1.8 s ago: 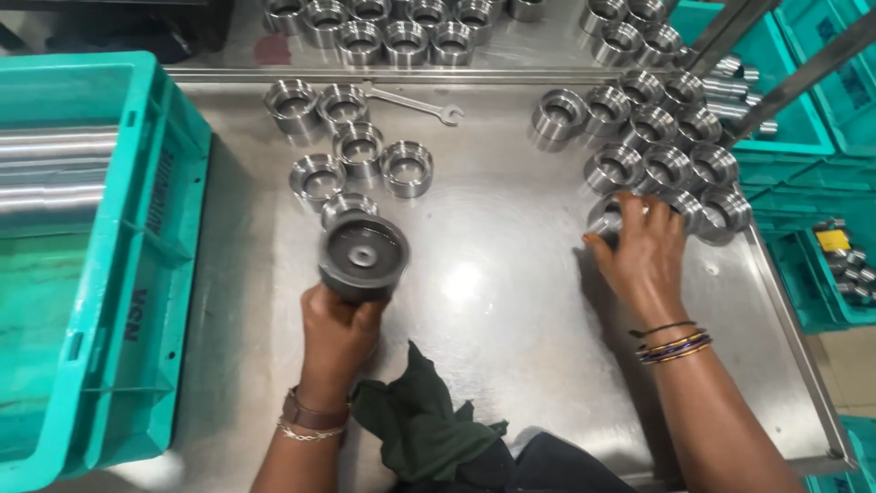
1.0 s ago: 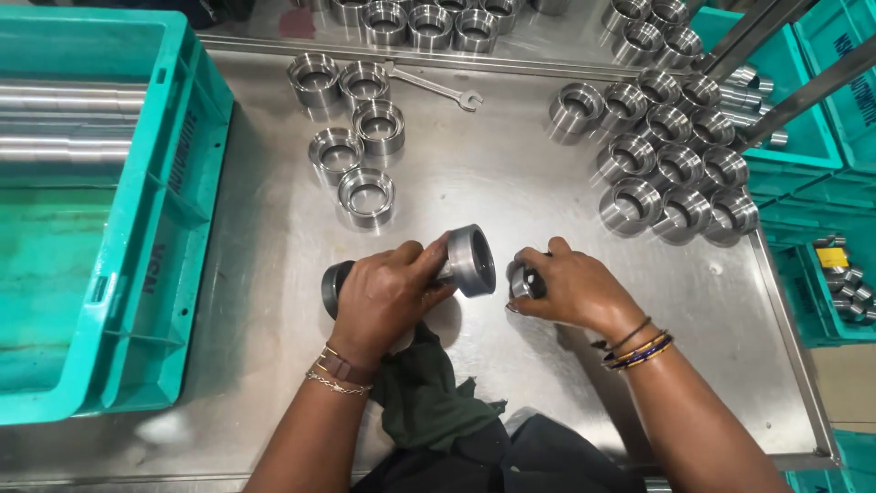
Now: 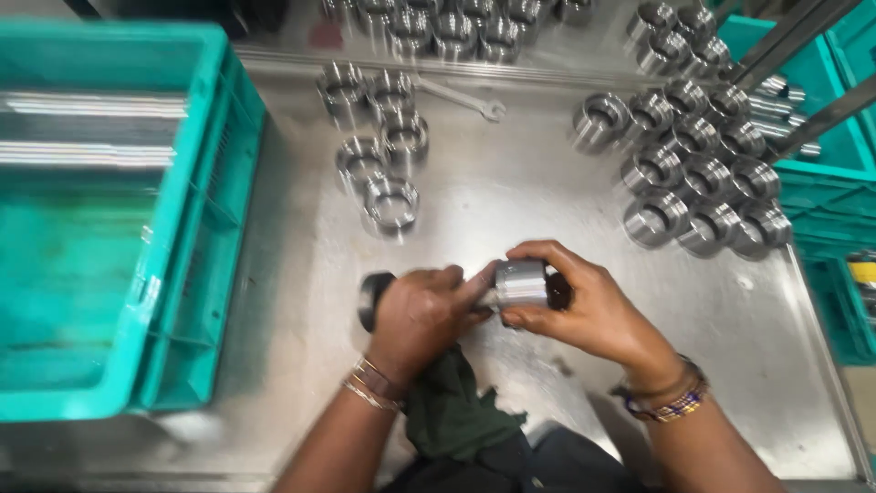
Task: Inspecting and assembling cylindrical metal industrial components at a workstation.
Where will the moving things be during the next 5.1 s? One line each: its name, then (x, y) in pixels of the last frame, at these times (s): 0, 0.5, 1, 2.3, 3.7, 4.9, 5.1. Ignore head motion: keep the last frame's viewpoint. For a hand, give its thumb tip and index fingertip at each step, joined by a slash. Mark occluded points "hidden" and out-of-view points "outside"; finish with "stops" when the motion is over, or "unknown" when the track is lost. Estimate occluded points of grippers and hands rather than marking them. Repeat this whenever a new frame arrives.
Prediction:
double-ended plug gauge: (441, 292) (391, 243) (416, 256) (427, 280) (407, 249) (398, 240) (405, 246)
steel bearing ring: (524, 283) (516, 303) (533, 298) (597, 154) stops
steel bearing ring: (391, 205) (391, 205) (391, 205) (526, 302) (544, 298) (595, 203) (595, 203)
left hand: (488, 318)/(496, 264) (367, 196)/(389, 204) (361, 216)/(406, 229) (469, 293)/(462, 247) (412, 217)/(422, 217) (412, 242)/(412, 226) (425, 246)/(419, 224)
right hand: (507, 325)/(513, 257) (502, 337)/(507, 266) (499, 333)/(525, 257) (517, 329)/(523, 278) (533, 329)/(543, 252) (466, 190)/(469, 151) (418, 178)/(421, 141)

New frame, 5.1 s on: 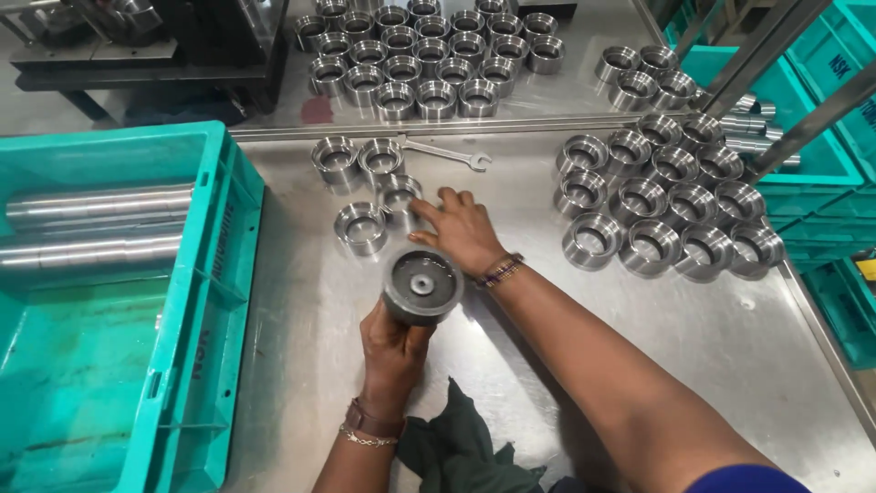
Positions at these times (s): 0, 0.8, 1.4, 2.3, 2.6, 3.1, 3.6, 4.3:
double-ended plug gauge: (411, 310) (450, 336) (454, 339) (434, 326) (439, 330) (425, 305) (423, 302) (385, 306)
steel bearing ring: (400, 199) (561, 325) (536, 334) (539, 334) (537, 330) (532, 330) (522, 335) (575, 323)
left hand: (429, 308)/(421, 287) (495, 354)/(497, 306) (501, 362)/(506, 308) (456, 313)/(448, 301) (460, 321)/(453, 303) (378, 265)/(396, 259) (380, 267)/(396, 272) (365, 270)/(368, 268)
right hand: (417, 241)/(416, 206) (551, 366)/(542, 293) (521, 376)/(518, 305) (522, 365)/(523, 302) (519, 361)/(524, 301) (517, 363)/(520, 306) (499, 375)/(518, 300) (550, 351)/(570, 283)

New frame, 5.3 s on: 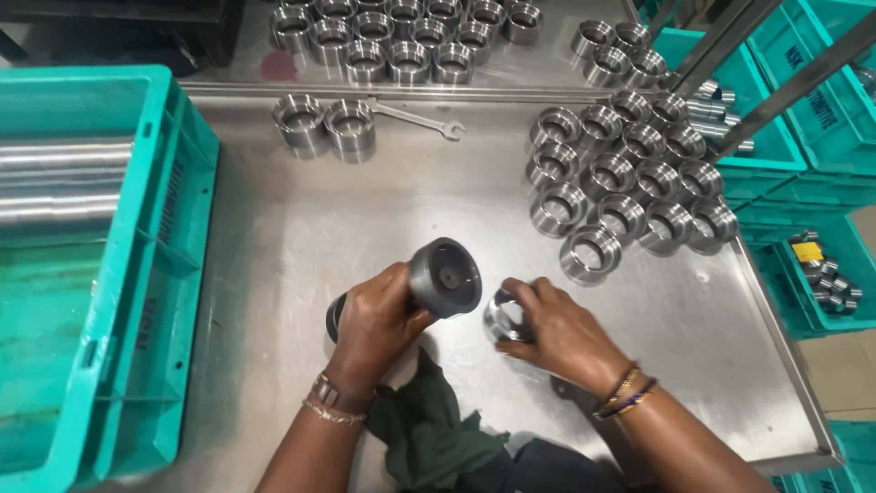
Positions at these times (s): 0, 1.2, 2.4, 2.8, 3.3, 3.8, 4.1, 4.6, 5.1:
double-ended plug gauge: (397, 297) (441, 316) (419, 283) (409, 283) (389, 281) (385, 288) (398, 281) (414, 292) (421, 298)
steel bearing ring: (508, 316) (542, 311) (533, 317) (587, 318) (649, 261) stops
steel bearing ring: (349, 123) (349, 123) (349, 123) (349, 123) (349, 123) (357, 132) (488, 264) (527, 272) (497, 287)
left hand: (446, 303)/(429, 267) (489, 336)/(492, 290) (361, 252)/(395, 254) (361, 257)/(387, 251) (403, 272)/(398, 256) (431, 284)/(409, 254) (451, 284)/(430, 241) (464, 308)/(456, 264) (470, 314)/(465, 270)
right hand: (494, 351)/(498, 285) (523, 358)/(520, 279) (504, 366)/(519, 280) (562, 356)/(584, 278) (572, 269)/(594, 229) (368, 193)/(368, 141) (469, 291)/(468, 230) (516, 310)/(506, 244) (487, 330)/(478, 256)

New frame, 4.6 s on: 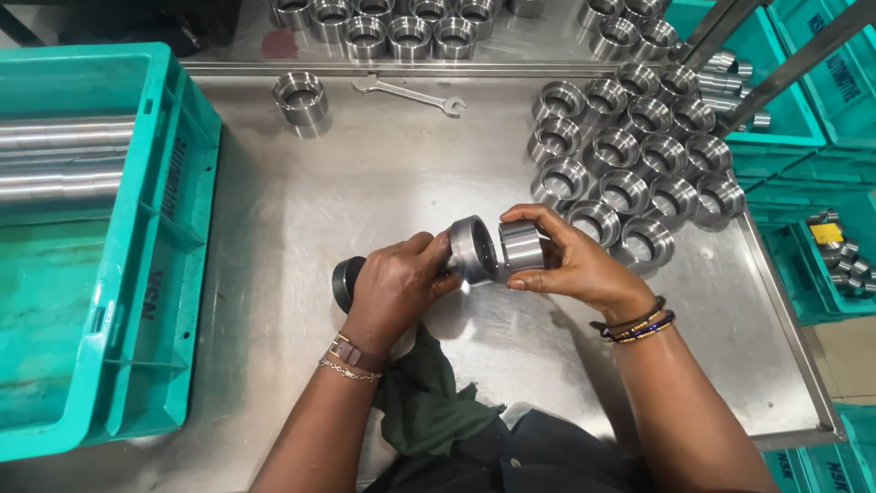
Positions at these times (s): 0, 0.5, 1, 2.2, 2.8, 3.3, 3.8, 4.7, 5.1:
double-ended plug gauge: (409, 267) (416, 273) (393, 245) (345, 258) (349, 261) (384, 264) (417, 280) (430, 282) (377, 251)
steel bearing ring: (521, 248) (491, 260) (560, 236) (503, 217) (522, 177) stops
steel bearing ring: (300, 97) (300, 97) (300, 97) (300, 97) (308, 100) (491, 274) (527, 260) (517, 282) (526, 276)
left hand: (459, 283)/(451, 239) (465, 290)/(460, 246) (421, 252)/(416, 234) (337, 237)/(353, 243) (370, 255)/(370, 248) (427, 264)/(409, 233) (468, 294)/(460, 253) (480, 302)/(477, 256) (352, 210)/(370, 207)
right hand: (510, 286)/(502, 220) (480, 304)/(473, 231) (534, 278)/(551, 199) (481, 236)/(495, 185) (316, 165)/(313, 102) (482, 310)/(478, 239) (521, 302)/(511, 228) (512, 334)/(512, 247) (519, 311)/(517, 232)

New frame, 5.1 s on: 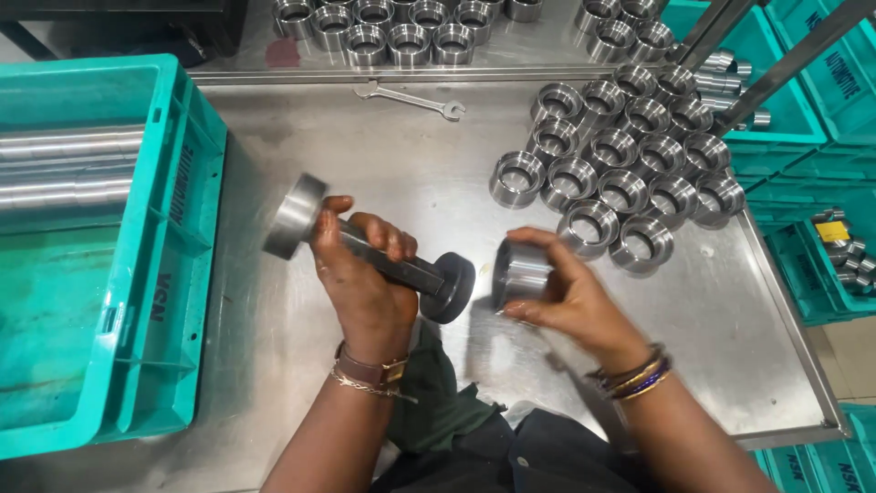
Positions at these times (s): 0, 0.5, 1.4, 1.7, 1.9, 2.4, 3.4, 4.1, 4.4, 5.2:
double-ended plug gauge: (374, 253) (381, 253) (378, 233) (378, 233) (379, 236) (383, 235) (385, 235) (384, 230) (393, 224) (434, 232)
steel bearing ring: (552, 141) (552, 141) (552, 141) (552, 141) (567, 135) (571, 126) (567, 133) stops
steel bearing ring: (568, 182) (568, 182) (568, 182) (581, 186) (584, 176) (588, 169) (581, 172) stops
steel bearing ring: (589, 227) (589, 227) (589, 227) (603, 234) (595, 220) (581, 207) (550, 185) (530, 174) stops
steel bearing ring: (642, 242) (642, 242) (642, 242) (642, 242) (642, 242) (642, 242) (642, 242) (644, 257) (606, 253) (582, 221)
steel bearing ring: (516, 178) (516, 178) (516, 178) (526, 170) (525, 152) (522, 122) (526, 109) (515, 97) stops
steel bearing ring: (521, 277) (493, 283) (532, 231) (532, 218) (526, 196) (529, 177) (534, 143) (518, 134) stops
left hand: (348, 213)/(366, 209) (319, 219)/(349, 215) (394, 236)/(390, 226) (396, 237)/(394, 224) (397, 239)/(394, 225) (396, 243)/(392, 226) (402, 238)/(399, 224) (401, 234)/(399, 220) (413, 227)/(411, 212) (245, 198)/(245, 166)
right hand: (514, 311)/(513, 233) (466, 328)/(486, 245) (508, 261)/(510, 216) (498, 229)/(506, 186) (493, 202)/(504, 163) (492, 162)/(504, 126) (474, 184)/(493, 143) (584, 244)/(617, 222) (584, 270)/(592, 249) (532, 278)/(542, 249)

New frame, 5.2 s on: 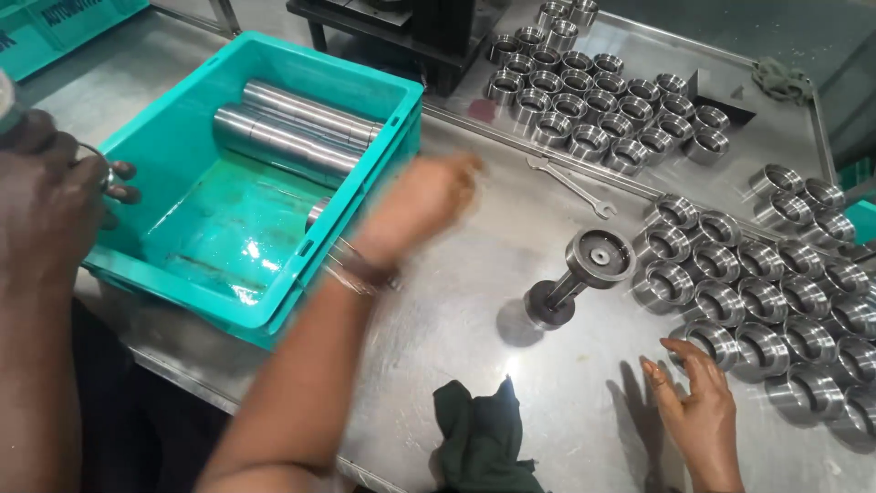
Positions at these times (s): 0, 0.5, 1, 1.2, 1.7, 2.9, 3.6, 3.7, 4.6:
double-ended plug gauge: (572, 283) (572, 283) (563, 261) (545, 221) (546, 194) stops
dark green cloth: (482, 438) (482, 438) (482, 438) (482, 438) (482, 438) (482, 438) (485, 434) (471, 410) (616, 368)
steel bearing ring: hidden hidden hidden hidden (336, 158) (499, 182) (676, 355) (694, 360) (870, 409)
left hand: (466, 191)/(475, 170) (349, 197)/(359, 146) (345, 184)/(361, 151) (352, 180)/(367, 148) (341, 175)/(349, 165) (502, 184)/(480, 116) (526, 481)/(556, 407) (509, 450)/(539, 396) (677, 416)/(683, 355)
right hand: (645, 365)/(664, 345) (621, 375)/(635, 346) (556, 236)/(566, 198) (534, 202)/(548, 161) (593, 355)/(605, 315) (600, 360)/(609, 327) (637, 368)/(676, 323) (655, 370)/(697, 326) (862, 395)/outside

